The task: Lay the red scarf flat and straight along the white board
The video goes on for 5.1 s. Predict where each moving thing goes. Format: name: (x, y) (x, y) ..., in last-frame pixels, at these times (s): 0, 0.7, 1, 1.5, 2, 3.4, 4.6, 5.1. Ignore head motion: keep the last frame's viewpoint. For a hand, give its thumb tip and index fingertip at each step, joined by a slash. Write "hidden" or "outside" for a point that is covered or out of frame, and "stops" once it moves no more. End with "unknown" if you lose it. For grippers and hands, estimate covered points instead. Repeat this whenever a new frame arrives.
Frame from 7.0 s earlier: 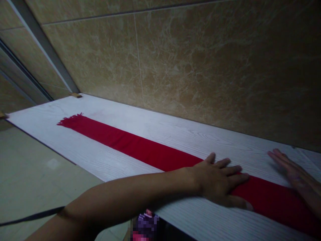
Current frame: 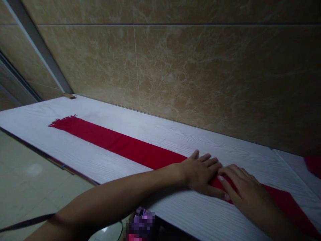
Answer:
left hand: (231, 199)/(224, 165) (230, 201)/(221, 156) (230, 203)/(222, 159) (227, 202)/(222, 166) (227, 200)/(222, 165) (229, 204)/(218, 159) (225, 197)/(224, 166) (226, 195)/(220, 165)
right hand: (223, 175)/(220, 175) (220, 177)/(215, 175) (220, 178)/(215, 175) (221, 179)/(215, 176) (220, 178)/(216, 175) (221, 187)/(213, 166) (229, 188)/(224, 164) (225, 189)/(221, 165)

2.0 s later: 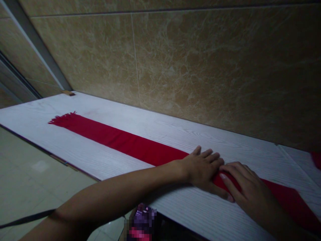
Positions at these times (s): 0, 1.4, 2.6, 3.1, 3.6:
left hand: (230, 196)/(224, 161) (232, 201)/(220, 155) (228, 193)/(227, 162) (229, 192)/(223, 161) (228, 194)/(224, 158)
right hand: (223, 175)/(218, 171) (223, 183)/(215, 162) (232, 184)/(227, 160) (227, 185)/(224, 162) (225, 185)/(222, 159)

